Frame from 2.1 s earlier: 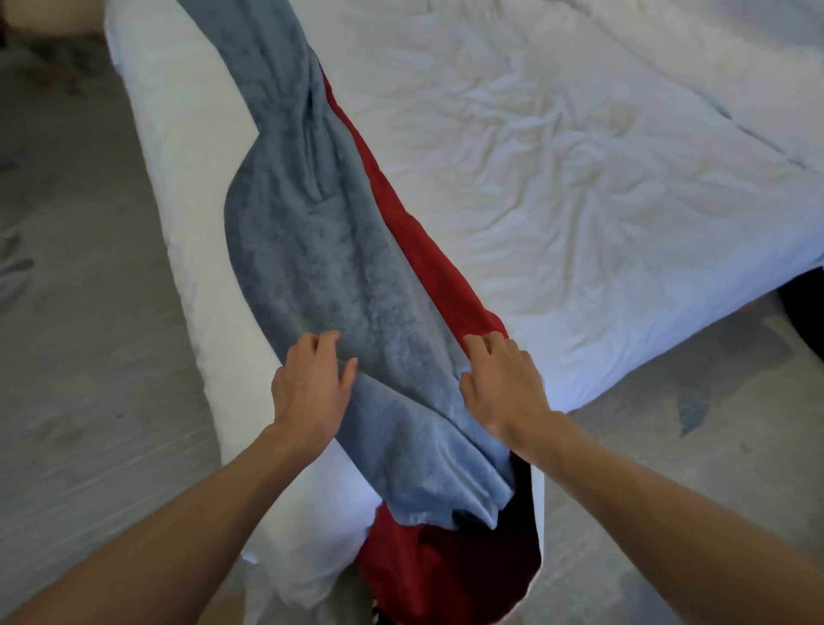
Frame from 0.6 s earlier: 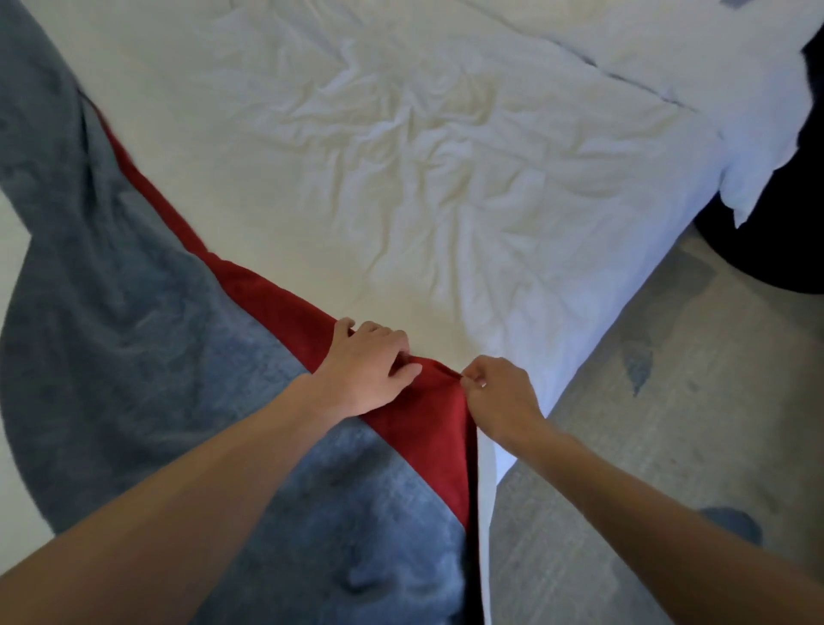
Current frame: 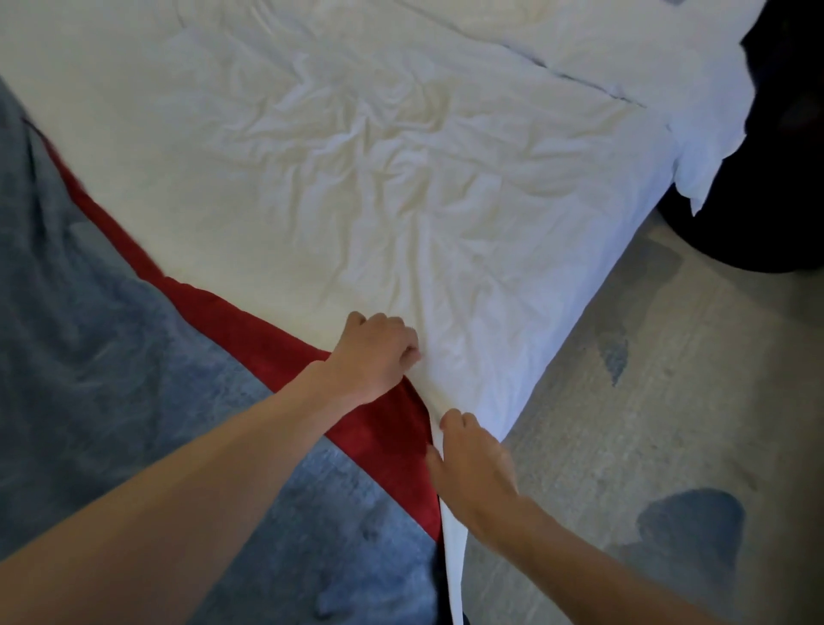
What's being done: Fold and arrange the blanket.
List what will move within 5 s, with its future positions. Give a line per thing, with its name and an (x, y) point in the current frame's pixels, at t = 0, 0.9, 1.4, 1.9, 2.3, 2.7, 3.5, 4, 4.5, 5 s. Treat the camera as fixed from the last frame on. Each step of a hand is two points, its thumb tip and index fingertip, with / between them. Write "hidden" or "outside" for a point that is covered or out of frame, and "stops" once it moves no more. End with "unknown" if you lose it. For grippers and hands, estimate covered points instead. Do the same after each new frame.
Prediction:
blue-gray blanket with red border: (148, 380) (220, 412) (242, 392) (335, 463) (301, 511) (217, 486) (134, 509) (110, 525) (94, 523) (115, 583)
left hand: (418, 342)/(412, 348) (436, 383)/(428, 386) (429, 351)/(433, 351) (439, 363)/(436, 356) (417, 425)/(428, 390) (339, 570)/(359, 518) outside outside outside outside
right hand: (427, 433)/(440, 425) (486, 479)/(486, 463) (516, 444)/(520, 430) (528, 457)/(527, 455) (481, 522)/(503, 488) outside/(387, 605) outside outside outside outside

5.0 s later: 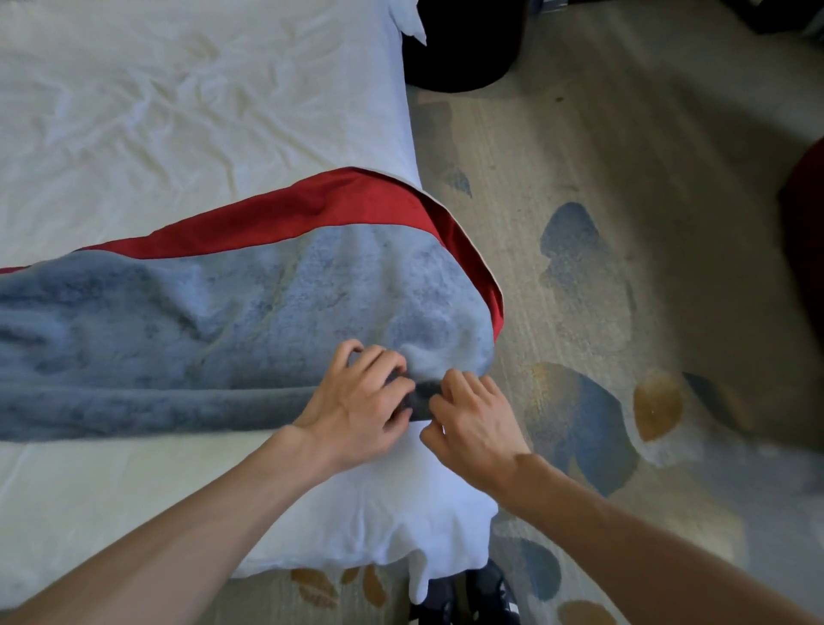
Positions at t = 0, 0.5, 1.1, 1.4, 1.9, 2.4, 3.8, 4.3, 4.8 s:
blue-gray blanket with red border: (257, 316) (254, 311) (242, 314) (245, 325) (247, 317) (244, 315) (239, 336) (162, 341) (162, 341)
left hand: (405, 404)/(401, 393) (393, 374)/(383, 387) (382, 380)/(385, 373) (411, 388)/(417, 395) (425, 381)/(410, 395) (415, 363)/(401, 378) (423, 459)/(423, 417) (283, 434)/(280, 388) (53, 450)/(57, 404)
right hand: (442, 418)/(455, 422) (428, 388)/(448, 383) (461, 366)/(456, 367) (459, 399)/(455, 395) (456, 369)/(460, 365) (521, 326)/(501, 324) (452, 403)/(448, 404) (347, 387)/(349, 377) (115, 411)/(131, 383)

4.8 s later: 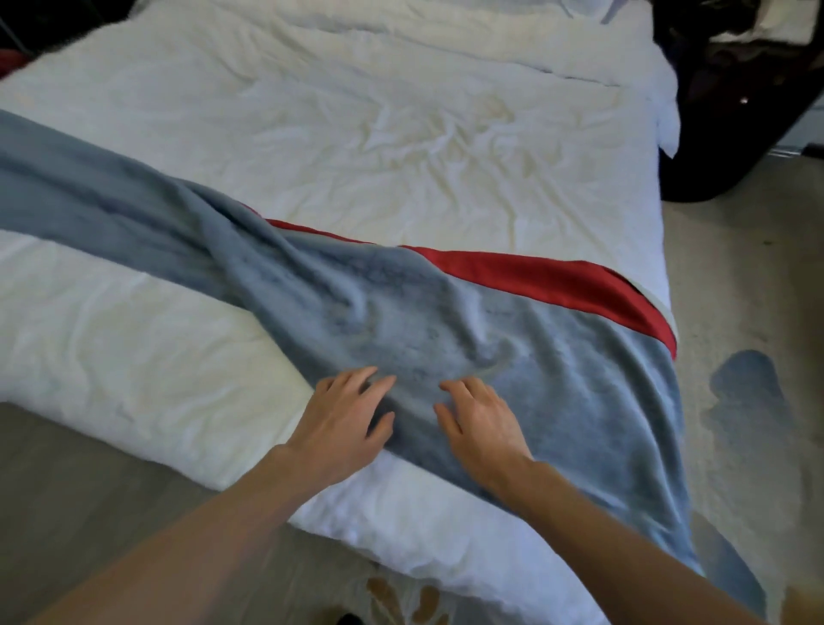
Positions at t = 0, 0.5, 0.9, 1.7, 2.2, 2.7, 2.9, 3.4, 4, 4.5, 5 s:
blue-gray blanket with red border: (360, 316) (360, 316) (360, 316) (348, 353) (349, 322) (343, 316) (340, 312) (345, 293) (313, 282) stops
left hand: (391, 411)/(391, 372) (284, 314)/(289, 279) (324, 239)/(335, 220) (340, 250)/(337, 249) (347, 226)/(345, 213) (359, 220)/(343, 232) (358, 223)/(348, 229) (341, 185)/(348, 185) (311, 212)/(320, 197) (248, 295)/(253, 282) (249, 345)/(266, 309)
right hand: (438, 401)/(441, 379) (353, 301)/(361, 281) (391, 239)/(390, 233) (372, 259)/(390, 260) (393, 235)/(398, 232) (395, 238)/(399, 225) (395, 215)/(397, 223) (415, 198)/(419, 202) (348, 242)/(361, 221) (288, 338)/(305, 315) (300, 362)/(291, 315)

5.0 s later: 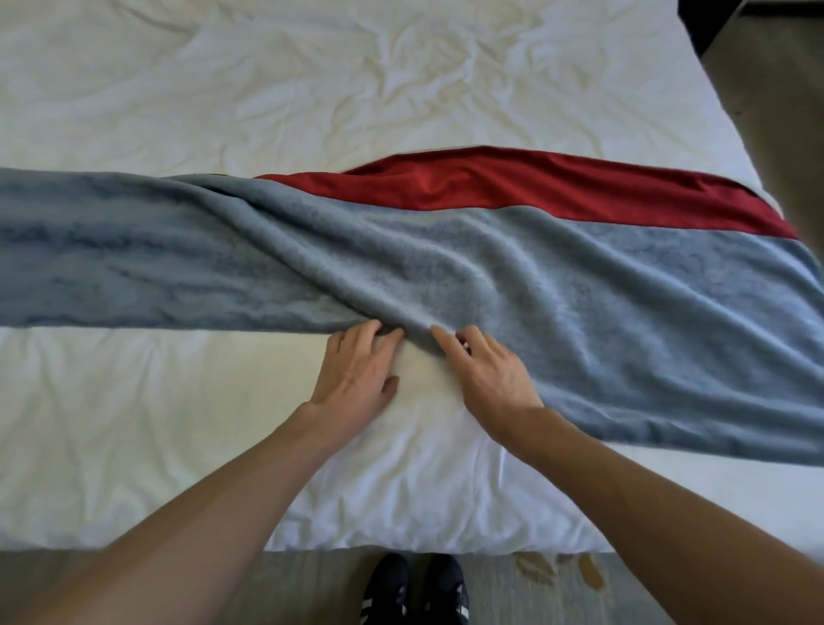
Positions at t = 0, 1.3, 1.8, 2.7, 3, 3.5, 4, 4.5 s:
blue-gray blanket with red border: (418, 277) (411, 291) (205, 243) (205, 243) (205, 243) (225, 257) (227, 259) (222, 250)
left hand: (398, 378)/(399, 329) (341, 411)/(345, 415) (312, 359)/(306, 327) (190, 226)/(191, 185) (216, 195)/(221, 167) (231, 198)/(219, 203) (236, 207)/(245, 199) (256, 178)/(253, 182)
right hand: (477, 380)/(443, 329) (449, 439)/(439, 428) (384, 363)/(398, 363) (232, 224)/(244, 219) (252, 188)/(263, 179) (307, 192)/(298, 187) (319, 178)/(299, 173) (279, 166)/(288, 178)

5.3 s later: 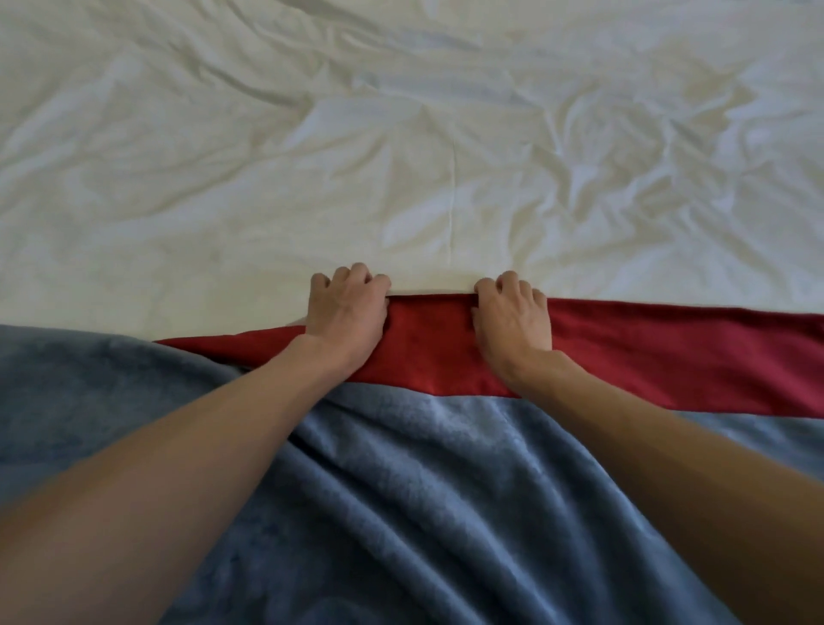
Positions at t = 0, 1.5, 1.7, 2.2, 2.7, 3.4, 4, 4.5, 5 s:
blue-gray blanket with red border: (425, 470) (454, 423) (432, 432) (402, 443) (327, 449) (327, 449) (267, 483) (255, 464) (252, 439)
left hand: (380, 292)/(380, 285) outside/(368, 616) outside outside outside/(208, 583) (105, 391)/(122, 332) (204, 376)/(187, 378) (224, 326)/(204, 310) (160, 253)/(183, 250)
right hand: (486, 307)/(487, 294) outside outside outside outside (253, 407)/(239, 360) (283, 365)/(267, 333) (261, 271)/(262, 276) (289, 261)/(290, 266)

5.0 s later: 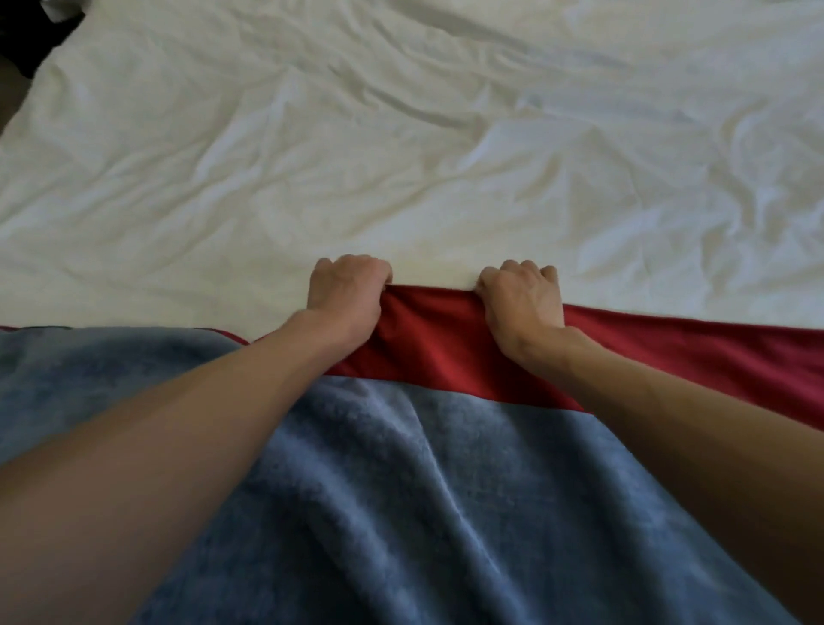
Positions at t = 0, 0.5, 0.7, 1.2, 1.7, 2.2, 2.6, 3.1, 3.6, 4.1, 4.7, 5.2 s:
blue-gray blanket with red border: (431, 464) (415, 488) (415, 488) (415, 488) (343, 516) outside outside outside outside (152, 530) (111, 456) (75, 477)
left hand: (371, 279)/(386, 275) (366, 361)/(375, 327) (337, 428)/(347, 391) outside outside outside outside (128, 550)/(149, 471) (168, 392)/(199, 351) (201, 392)/(204, 379) (184, 277)/(192, 278) (168, 299)/(177, 266)
right hand: (496, 286)/(491, 291) (440, 382)/(437, 352) (411, 461)/(408, 428) outside outside outside outside (224, 576)/(247, 520) (269, 409)/(277, 381) (271, 355)/(258, 357) (259, 261)/(276, 273) (227, 292)/(253, 272)

